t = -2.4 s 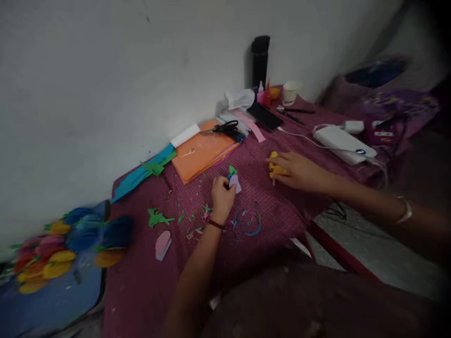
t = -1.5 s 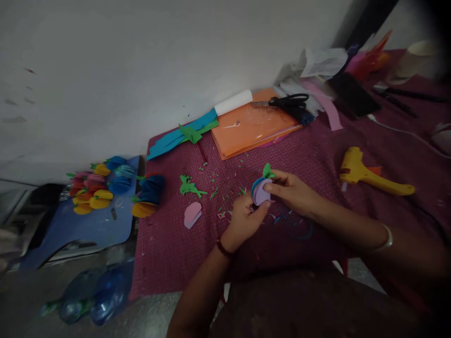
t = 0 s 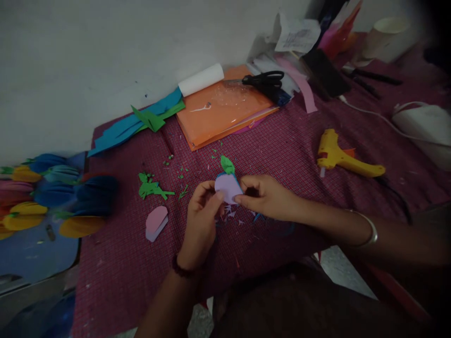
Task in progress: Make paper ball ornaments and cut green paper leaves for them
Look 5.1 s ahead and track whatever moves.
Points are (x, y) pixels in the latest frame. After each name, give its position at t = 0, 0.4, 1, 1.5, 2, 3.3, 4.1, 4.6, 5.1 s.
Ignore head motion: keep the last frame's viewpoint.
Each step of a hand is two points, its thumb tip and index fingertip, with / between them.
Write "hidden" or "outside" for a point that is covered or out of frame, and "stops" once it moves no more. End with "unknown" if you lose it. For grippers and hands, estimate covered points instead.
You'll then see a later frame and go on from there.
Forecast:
blue and lilac paper ornament with green leaves: (228, 185) (210, 187) (226, 194) (226, 195) (229, 199) (227, 204) stops
left hand: (225, 193)/(221, 190) (217, 196)/(211, 192) (224, 201)/(221, 199) (228, 204)/(219, 184) (231, 205)/(228, 190) (224, 192)/(219, 195) (228, 203)/(235, 196) (227, 203)/(229, 201) (226, 200)/(226, 195)
right hand: (234, 201)/(246, 202) (242, 179)/(235, 184) (234, 198)/(239, 195) (234, 196)/(238, 197) (243, 198)/(237, 201) (229, 214)/(234, 208) (248, 183)/(243, 174) (247, 210)/(229, 209) (245, 207)/(224, 204)

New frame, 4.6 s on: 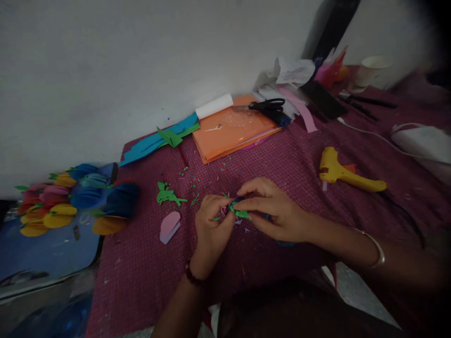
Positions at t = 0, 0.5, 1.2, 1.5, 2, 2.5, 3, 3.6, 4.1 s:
blue and lilac paper ornament with green leaves: (235, 207) (233, 208) (231, 212) (226, 205) (224, 201) (230, 203) (231, 204) (216, 200) (210, 201)
black-handled scissors: (262, 106) (262, 106) (262, 106) (262, 106) (262, 106) (262, 106) (262, 106) (257, 106) (258, 138)
left hand: (233, 208)/(235, 206) (232, 204)/(233, 200) (231, 206)/(225, 195) (227, 203)/(219, 197) (220, 197)/(216, 191) (228, 202)/(223, 193) (230, 198)/(219, 193) (212, 199)/(211, 203) (204, 204)/(206, 211)
right hand: (251, 214)/(235, 211) (249, 211)/(231, 207) (281, 219)/(269, 216) (288, 209)/(299, 218) (234, 207)/(237, 201) (239, 202)/(243, 201) (276, 139)/(272, 138) (267, 104)/(279, 108) (259, 152)/(247, 126)

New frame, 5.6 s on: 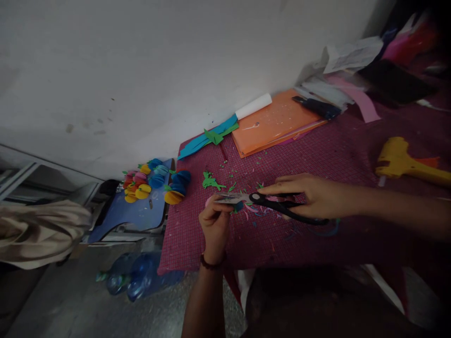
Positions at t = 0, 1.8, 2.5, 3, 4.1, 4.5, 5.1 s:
blue and lilac paper ornament with green leaves: (235, 202) (236, 148) (242, 159) (254, 146) (257, 156) (268, 157) (281, 156)
black-handled scissors: (271, 203) hidden (313, 91) (330, 87) stops
left hand: (229, 206)/(231, 212) (242, 146)/(236, 144) (244, 162)/(234, 160) (253, 145)/(246, 145) (257, 161)/(258, 155) (259, 169)/(262, 162) (264, 160)/(261, 163)

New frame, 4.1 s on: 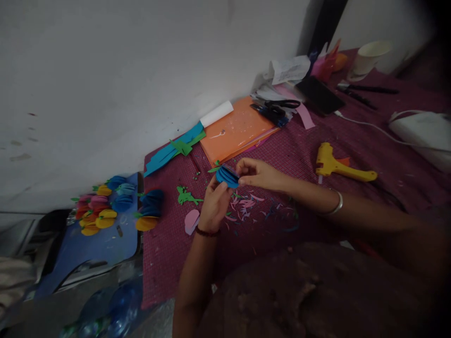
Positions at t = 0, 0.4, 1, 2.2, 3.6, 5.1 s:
blue and lilac paper ornament with green leaves: (226, 176) (236, 176) (247, 171) (236, 181) (235, 188) (247, 189)
left hand: (227, 182)/(227, 174) (230, 190)/(232, 179) (234, 177)/(232, 178) (241, 184)/(235, 180) (220, 177)/(231, 179) (223, 180)/(246, 184)
right hand: (237, 182)/(240, 175) (248, 166)/(248, 173) (251, 168)/(248, 169) (242, 193)/(234, 178) (250, 186)/(246, 189) (248, 184)/(251, 185)

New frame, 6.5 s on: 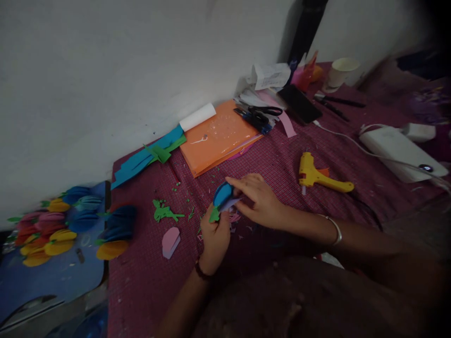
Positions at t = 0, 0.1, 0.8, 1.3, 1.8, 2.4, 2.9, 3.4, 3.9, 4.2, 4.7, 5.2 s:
left hand: (228, 207)/(231, 206) (228, 206)/(232, 205) (228, 205)/(233, 209) (228, 206)/(233, 208) (221, 210)/(224, 192) (223, 210)/(226, 193) (222, 209)/(224, 195) (221, 208)/(223, 196) (220, 207)/(223, 195) (220, 208)/(223, 195) (220, 207)/(223, 194) (227, 205)/(230, 205)
right hand: (236, 199)/(223, 181) (235, 200)/(223, 181) (233, 202)/(224, 194) (234, 201)/(229, 189) (230, 206)/(224, 179) (231, 204)/(224, 181) (238, 197)/(224, 189) (238, 196)/(225, 188) (238, 195)/(226, 185) stops

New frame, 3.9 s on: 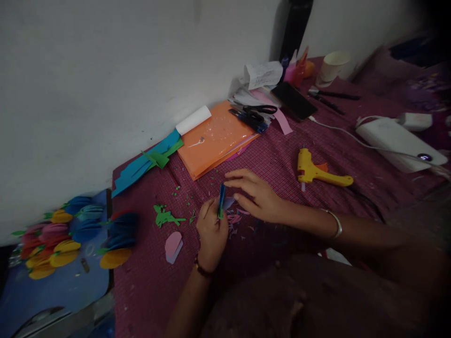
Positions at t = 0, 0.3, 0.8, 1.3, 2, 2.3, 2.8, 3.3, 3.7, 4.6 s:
left hand: (221, 209)/(223, 197) (221, 210)/(223, 196) (221, 209)/(222, 196) (227, 206)/(230, 206) (224, 209)/(223, 207) (222, 209)/(224, 210) (225, 208)/(226, 209) (227, 210)/(228, 210) (228, 209)/(229, 209) (220, 203)/(222, 206)
right hand: (237, 196)/(224, 187) (235, 197)/(223, 185) (235, 196)/(224, 187) (235, 196)/(224, 184) (234, 194)/(228, 190) (232, 206)/(231, 196) (234, 206)/(234, 194) (231, 210)/(235, 202) (232, 209)/(234, 196) (236, 210)/(224, 200)

